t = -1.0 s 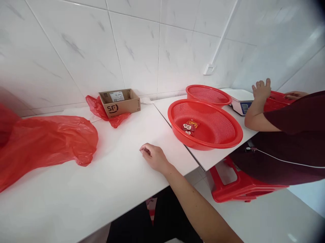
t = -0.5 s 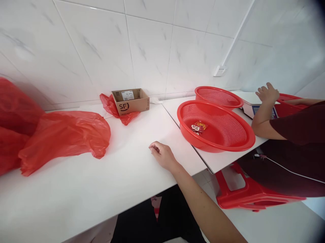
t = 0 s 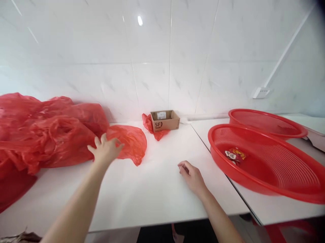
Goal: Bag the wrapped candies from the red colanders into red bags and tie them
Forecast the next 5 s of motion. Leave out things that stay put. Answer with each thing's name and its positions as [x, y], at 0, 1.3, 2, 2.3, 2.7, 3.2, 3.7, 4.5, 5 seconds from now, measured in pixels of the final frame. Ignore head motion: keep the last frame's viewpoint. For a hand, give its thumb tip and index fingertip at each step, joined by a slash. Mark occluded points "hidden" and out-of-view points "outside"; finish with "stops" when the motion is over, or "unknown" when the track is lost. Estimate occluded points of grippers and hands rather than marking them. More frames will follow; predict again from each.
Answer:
red plastic bag: [127, 142] [148, 148] [172, 146] [175, 165] [174, 168] [167, 169] [170, 169] stops
dark red candy packet with white label: [231, 156] [231, 156] [231, 156] [231, 156] [231, 156] [231, 156] [231, 156] [213, 142] [202, 133]
right hand: [180, 166]/[178, 168] [180, 159]/[175, 149] [198, 157]/[188, 147] [195, 156]/[186, 153] [197, 158]/[193, 149] [195, 170]/[194, 156] [186, 182]/[182, 158] unknown

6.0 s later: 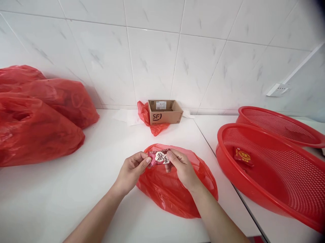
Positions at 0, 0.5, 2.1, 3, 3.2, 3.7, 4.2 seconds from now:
red candy packet with round white logo: hidden hidden hidden [242, 152] [240, 139] [164, 155] [165, 160]
left hand: [153, 157]/[151, 166] [154, 161]/[157, 166] [149, 164]/[153, 152] [153, 163]/[154, 149] [150, 158]/[150, 147] [156, 163]/[157, 169] [158, 165]/[157, 167]
right hand: [168, 151]/[165, 162] [165, 155]/[166, 167] [171, 150]/[170, 151] [239, 160]/[240, 154] [237, 140]/[239, 137] [166, 157]/[164, 157] [172, 158]/[168, 156]

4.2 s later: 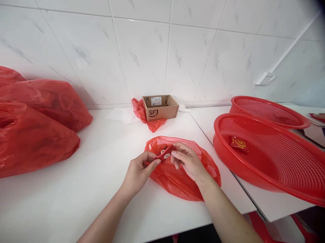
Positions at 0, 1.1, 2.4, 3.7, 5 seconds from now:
red plastic bag: [180, 173] [180, 173] [180, 173] [180, 173] [187, 165]
red candy packet with round white logo: [166, 154] [164, 156] [180, 159] stops
red candy packet with gold emblem: [239, 144] [239, 144] hidden [171, 157] [196, 160]
left hand: [159, 159]/[158, 162] [158, 158]/[156, 165] [154, 154]/[153, 151] [161, 160]/[159, 147] [161, 164]/[164, 162]
right hand: [172, 151]/[169, 150] [172, 152]/[171, 160] unknown

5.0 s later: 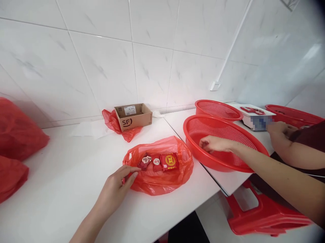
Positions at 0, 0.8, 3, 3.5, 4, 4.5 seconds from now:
small red and white candy: hidden [142, 168] [151, 176] stops
small red candy with yellow lettering: hidden hidden [195, 129] [174, 143] [158, 173] [158, 173]
left hand: [137, 173]/[141, 170] [138, 171]/[142, 169] [130, 166]/[130, 161] [128, 166]/[130, 162] [124, 164]/[124, 159] [130, 167]/[129, 172]

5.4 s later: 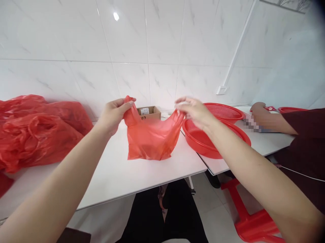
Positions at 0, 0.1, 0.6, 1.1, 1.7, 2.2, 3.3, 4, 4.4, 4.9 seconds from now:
red plastic bag: [152, 138] [151, 137] [142, 147] [142, 156] [149, 147] [149, 143] [159, 165] [160, 164] [158, 167] [161, 163]
left hand: [135, 102]/[136, 102] [130, 102]/[131, 101] [146, 109]/[150, 104] [152, 111]/[151, 124] [147, 124]/[152, 124] [131, 146]/[122, 156] [151, 160]/[152, 156] [154, 162]/[157, 147] [154, 165]/[156, 155] [153, 166]/[162, 158]
right hand: [173, 111]/[173, 107] [176, 104]/[174, 101] [149, 98]/[148, 98] [155, 119]/[152, 112] [154, 123]/[149, 123] [176, 123]/[174, 127] [166, 156]/[166, 155] [163, 152]/[164, 145] [161, 155]/[160, 148] [167, 145]/[170, 139]

